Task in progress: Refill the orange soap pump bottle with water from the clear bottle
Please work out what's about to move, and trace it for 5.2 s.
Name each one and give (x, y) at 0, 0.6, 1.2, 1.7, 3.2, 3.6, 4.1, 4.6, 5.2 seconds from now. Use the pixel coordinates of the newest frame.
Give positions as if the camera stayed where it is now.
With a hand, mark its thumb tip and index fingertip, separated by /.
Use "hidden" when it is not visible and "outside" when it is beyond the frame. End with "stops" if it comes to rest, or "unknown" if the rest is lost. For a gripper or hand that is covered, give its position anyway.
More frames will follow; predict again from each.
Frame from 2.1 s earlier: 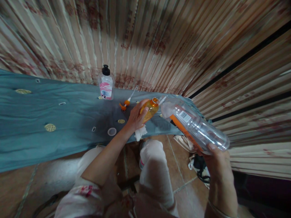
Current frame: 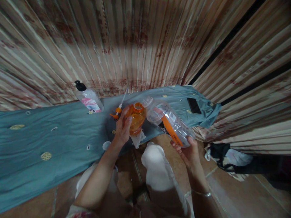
clear bottle with orange and black label: (170, 123) (170, 124) (168, 123) (168, 126) (165, 126) (158, 136) (111, 158) (71, 150) (72, 130)
left hand: (130, 117)/(132, 107) (142, 122)/(133, 106) (133, 118)/(131, 106) (138, 121)/(131, 108) (137, 120)/(124, 106) (148, 151)/(113, 127) (123, 170)/(81, 149) (92, 149)/(20, 143) (90, 132)/(39, 125)
right hand: (187, 135)/(179, 132) (187, 137)/(179, 133) (187, 135)/(179, 131) (185, 135)/(178, 132) (180, 133)/(169, 131) (174, 142)/(162, 144) (136, 152)/(126, 162) (119, 163)/(114, 161) (116, 162)/(117, 152)

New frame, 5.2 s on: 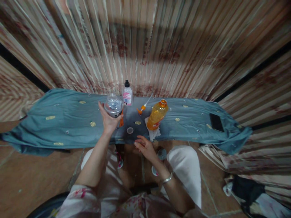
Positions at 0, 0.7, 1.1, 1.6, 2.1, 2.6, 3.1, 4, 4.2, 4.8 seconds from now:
orange soap bottle: (157, 116) (157, 116) (157, 116) (158, 114) (156, 112) (146, 107) (143, 110) (151, 110) (154, 111) (155, 111)
white tissue: (153, 133) (153, 133) (153, 133) (153, 133) (153, 133) (153, 128) (150, 131) (157, 117) (164, 112) (162, 122)
left hand: (124, 114)/(100, 100) (125, 115)/(97, 103) (142, 130)/(121, 113) (160, 123)/(150, 109) (158, 118)/(153, 112) (148, 114)/(142, 108) (145, 117)/(138, 110) (153, 118)/(148, 111) (156, 119)/(151, 112) (158, 119)/(153, 112)
right hand: (134, 143)/(136, 137) (135, 143)/(137, 136) (144, 145)/(144, 139) (158, 144)/(158, 139) (163, 130)/(163, 126) (151, 125)/(154, 116) (150, 124)/(146, 119) (159, 106)/(152, 106) (165, 105)/(157, 103) (161, 103)/(155, 108)

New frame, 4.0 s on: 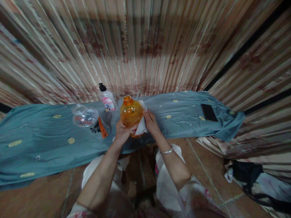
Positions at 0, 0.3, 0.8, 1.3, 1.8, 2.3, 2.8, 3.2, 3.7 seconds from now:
orange soap bottle: (132, 116) (135, 117) (137, 116) (136, 116) (135, 113) (129, 108) (138, 116) (140, 120) (138, 121)
white tissue: (142, 122) (146, 117) (149, 126) (150, 133) (149, 130) (149, 126) (148, 121) (146, 112) (142, 112)
left hand: (139, 124)/(133, 115) (142, 124)/(136, 116) (143, 124)/(138, 116) (142, 123)/(136, 114) (138, 121)/(126, 108) (141, 119)/(124, 108) (144, 127)/(133, 113) (145, 132)/(136, 115) (141, 133)/(136, 118)
right hand: (142, 109)/(136, 109) (147, 107)/(140, 106) (144, 104)/(139, 111) (140, 116)/(136, 119) unknown

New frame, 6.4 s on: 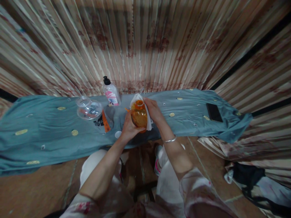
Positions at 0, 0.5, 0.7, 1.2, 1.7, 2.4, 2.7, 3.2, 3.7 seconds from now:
white tissue: (145, 110) (148, 109) (149, 111) (146, 111) (148, 114) (149, 111) (147, 120) (147, 122) (149, 110)
left hand: (145, 128)/(135, 110) (145, 128)/(138, 110) (144, 127)/(135, 108) (144, 125)/(137, 111) (140, 122)/(132, 108) (134, 122)/(131, 114) (133, 121)/(130, 113) (141, 121)/(131, 112) (146, 122)/(133, 110)
right hand: (141, 97)/(141, 105) (139, 95)/(141, 102) (143, 95)/(144, 102) (144, 94)/(144, 102) (148, 96)/(148, 103) (141, 95)/(141, 103) (144, 102)/(141, 108) (150, 107)/(143, 111) (142, 96)/(141, 101)

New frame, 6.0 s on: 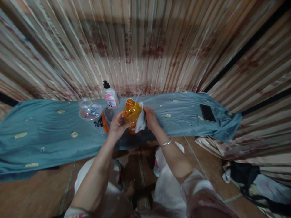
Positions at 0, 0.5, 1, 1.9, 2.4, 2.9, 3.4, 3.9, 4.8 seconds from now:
orange soap bottle: (132, 116) (136, 118) (136, 118) (135, 118) (137, 118) (139, 119) (138, 119) (135, 118) (123, 111)
white tissue: (140, 119) (144, 116) (142, 122) (142, 118) (144, 127) (146, 133) (148, 119) (147, 131) (145, 136)
left hand: (132, 122)/(126, 113) (135, 125)/(130, 114) (130, 123)/(124, 116) (138, 125)/(129, 114) (139, 127)/(131, 113) (145, 127)/(134, 112) (144, 126)/(135, 112) (145, 127)/(133, 110) (136, 115)/(117, 103)
right hand: (143, 105)/(140, 110) (138, 99)/(138, 106) (144, 105)/(141, 109) (133, 101)/(132, 106) unknown

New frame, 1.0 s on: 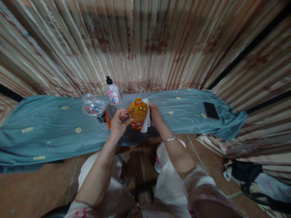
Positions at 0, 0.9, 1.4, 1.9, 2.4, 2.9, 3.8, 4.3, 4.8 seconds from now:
orange soap bottle: (138, 114) (138, 114) (139, 114) (141, 115) (141, 115) (138, 115) (126, 107) hidden hidden
white tissue: (146, 117) (147, 113) (148, 121) (149, 128) (153, 113) (150, 127) (148, 131) (148, 117) (142, 123)
left hand: (133, 119)/(126, 112) (141, 122)/(132, 110) (141, 123)/(133, 110) (147, 124)/(136, 108) (147, 123)/(138, 108) (148, 123)/(136, 106) (139, 111)/(120, 99) unknown
right hand: (146, 102)/(144, 106) (136, 97)/(135, 102) unknown

